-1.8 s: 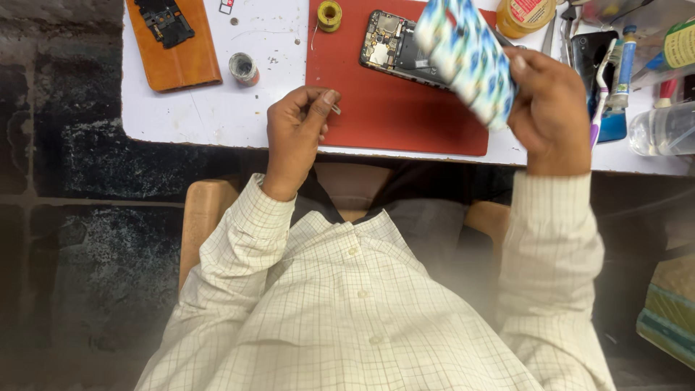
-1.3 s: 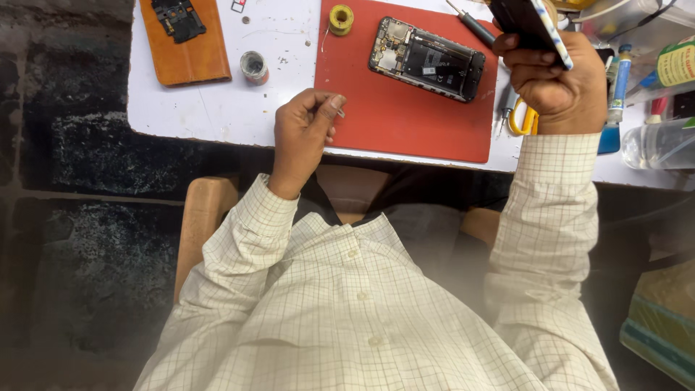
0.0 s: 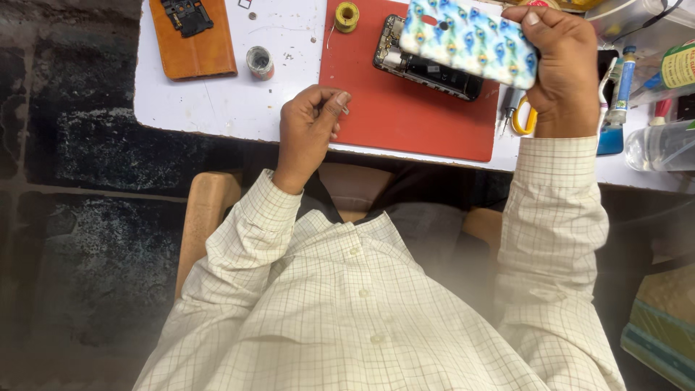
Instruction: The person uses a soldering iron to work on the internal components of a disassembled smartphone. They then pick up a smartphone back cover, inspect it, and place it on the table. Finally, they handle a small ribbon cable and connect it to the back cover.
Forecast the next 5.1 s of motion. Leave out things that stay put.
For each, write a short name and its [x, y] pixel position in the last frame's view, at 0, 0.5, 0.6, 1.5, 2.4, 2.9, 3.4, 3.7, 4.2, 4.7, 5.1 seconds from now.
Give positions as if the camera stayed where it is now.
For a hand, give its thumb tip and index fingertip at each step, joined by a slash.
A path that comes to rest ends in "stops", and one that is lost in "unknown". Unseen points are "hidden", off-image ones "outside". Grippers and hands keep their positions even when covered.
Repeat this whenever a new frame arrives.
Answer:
phone back cover with peacock feather pattern: [469, 41] [458, 42] [459, 42] [479, 65] [461, 52] [458, 59] [438, 112] [417, 125] [402, 114] [400, 114] [396, 116]
small thin ribbon cable: [344, 109] [344, 109] [344, 109] [363, 122] [369, 95] [374, 106] hidden hidden hidden [392, 152] [420, 114]
left hand: [345, 96]/[348, 102] [345, 95]/[348, 102] [345, 96]/[348, 101] [358, 109]/[368, 108] [365, 79]/[374, 86] [371, 89]/[381, 95] [350, 100]/[365, 106] [334, 88]/[345, 98] [323, 104]/[327, 100] [388, 150]/[392, 140] [362, 118]/[336, 98]
right hand: [528, 13]/[512, 13] [517, 19]/[501, 15] [517, 20]/[502, 17] [537, 64]/[530, 48] [517, 48]/[515, 30] [514, 54]/[511, 35] [502, 120]/[509, 112] [452, 150]/[450, 154] [433, 150]/[421, 141] [391, 160]/[394, 150] [429, 126]/[431, 116]

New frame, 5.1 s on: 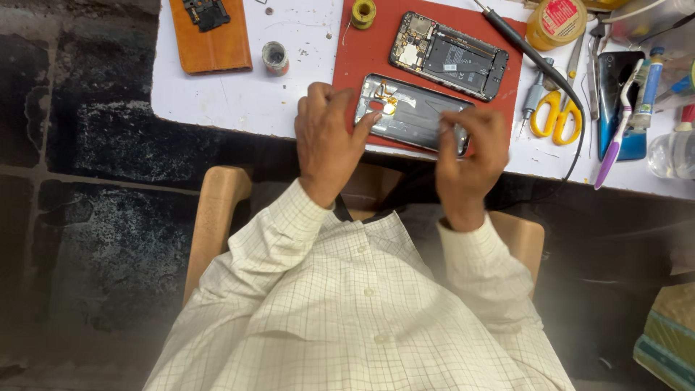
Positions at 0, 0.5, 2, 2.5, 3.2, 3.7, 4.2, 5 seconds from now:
phone back cover with peacock feather pattern: [413, 114] [417, 108] [382, 127] stops
small thin ribbon cable: [438, 113] [451, 120] [413, 69] [413, 70] [413, 70] [413, 71] [413, 71] hidden
left hand: [377, 116]/[352, 94] [367, 82]/[362, 81] [397, 77]/[392, 68] stops
right hand: [446, 125]/[449, 115] [456, 125]/[460, 123] [420, 76]/[421, 68] [423, 75]/[422, 68] [421, 75]/[422, 69] [423, 75]/[423, 69] [422, 76]/[422, 70] [559, 180]/[558, 166]

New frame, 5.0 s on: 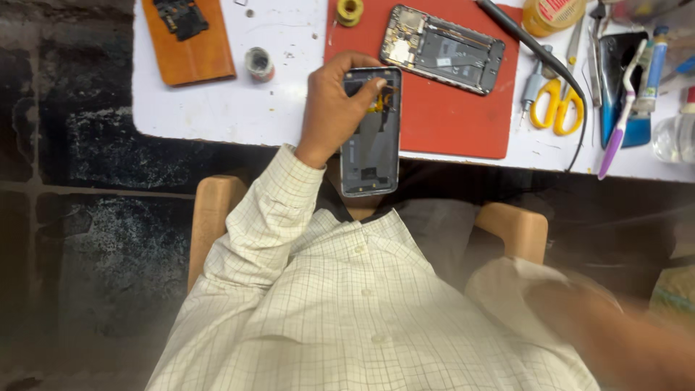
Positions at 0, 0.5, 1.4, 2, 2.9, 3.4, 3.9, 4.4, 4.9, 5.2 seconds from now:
right hand: [548, 180]/[548, 166] [516, 158]/[534, 151] [405, 75]/[405, 69] [405, 77]/[405, 71] [403, 77]/[404, 72] [403, 79]/[404, 72] [404, 78]/[405, 71] [405, 78]/[404, 67] [406, 77]/[407, 72] [405, 78]/[406, 73]

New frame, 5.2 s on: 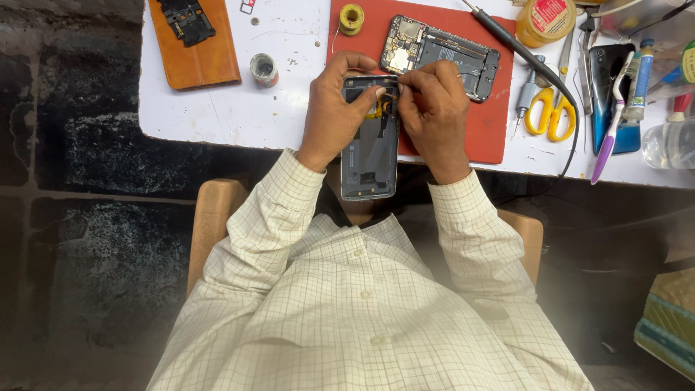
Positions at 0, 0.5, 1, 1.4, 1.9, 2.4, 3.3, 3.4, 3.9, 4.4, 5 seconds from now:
phone back cover with peacock feather pattern: [369, 138] [369, 139] [369, 138] [369, 139] [368, 139] [373, 118] [382, 126] [381, 124] [390, 118] stops
small thin ribbon cable: [396, 81] [396, 83] [397, 82] [396, 82] [397, 82] [414, 97] [407, 113] [403, 101] [379, 77] stops
left hand: [383, 89]/[373, 65] [382, 90]/[371, 70] [383, 89]/[371, 70] [382, 89]/[370, 71] [382, 89]/[369, 70] [363, 67]/[351, 54] [323, 65]/[385, 54] [325, 62]/[385, 52] [345, 74]/[387, 55] stops
right hand: [405, 85]/[406, 80] [404, 85]/[405, 80] [405, 85]/[405, 80] [404, 85]/[405, 80] [405, 86]/[404, 82] [416, 106]/[421, 96] [408, 119]/[415, 109] [406, 111]/[411, 101] [385, 84]/[388, 73] stops

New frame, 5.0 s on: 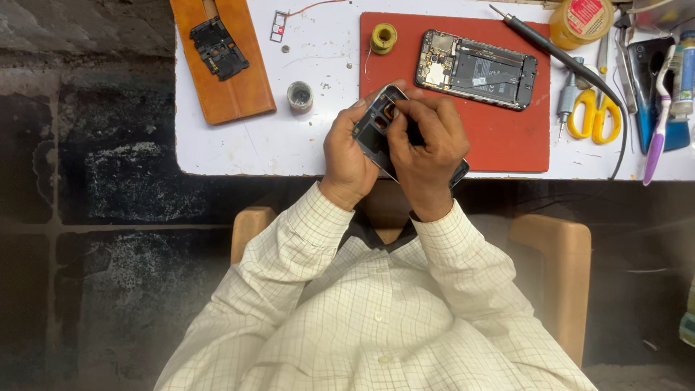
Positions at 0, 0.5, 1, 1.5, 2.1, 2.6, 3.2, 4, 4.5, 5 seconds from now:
phone back cover with peacock feather pattern: [406, 141] [405, 142] [405, 142] [404, 141] [405, 141] [405, 141] [412, 137] [409, 162] [392, 250] [392, 274]
small thin ribbon cable: [393, 105] [391, 106] [392, 106] [391, 104] [391, 104] [392, 104] [399, 105] [421, 109] [436, 202] [423, 226]
left hand: [359, 104]/[397, 84] [358, 103]/[400, 83] [358, 104]/[399, 83] [358, 103]/[399, 82] [358, 102]/[397, 83] [357, 103]/[396, 82] [361, 102]/[396, 76] [373, 105]/[405, 88] [405, 183]/[428, 195] [401, 208]/[409, 229]
right hand: [399, 110]/[403, 101] [398, 111]/[401, 102] [399, 112]/[401, 103] [398, 110]/[401, 101] [398, 111]/[401, 101] [399, 110]/[402, 101] [401, 113]/[408, 100] [430, 116]/[429, 106] [448, 203]/[450, 200] [428, 225]/[429, 222]

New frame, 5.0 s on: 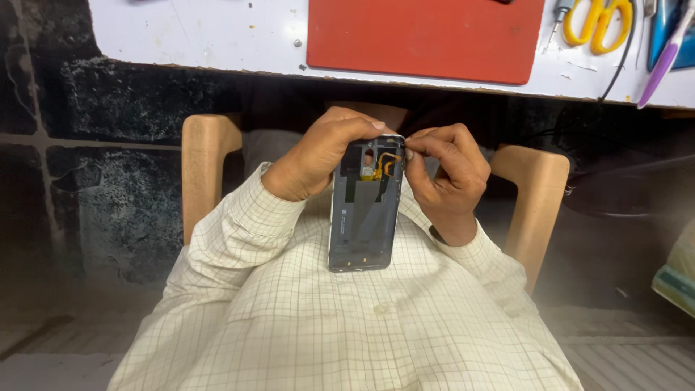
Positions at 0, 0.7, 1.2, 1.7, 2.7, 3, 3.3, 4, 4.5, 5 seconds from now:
left hand: [380, 124]/[389, 150] [370, 133]/[392, 152] [374, 134]/[391, 158] [372, 134]/[396, 153] [373, 135]/[398, 153] [370, 135]/[397, 153] [370, 134]/[399, 151] [371, 134]/[398, 153] [372, 134]/[399, 151] [366, 130]/[398, 149]

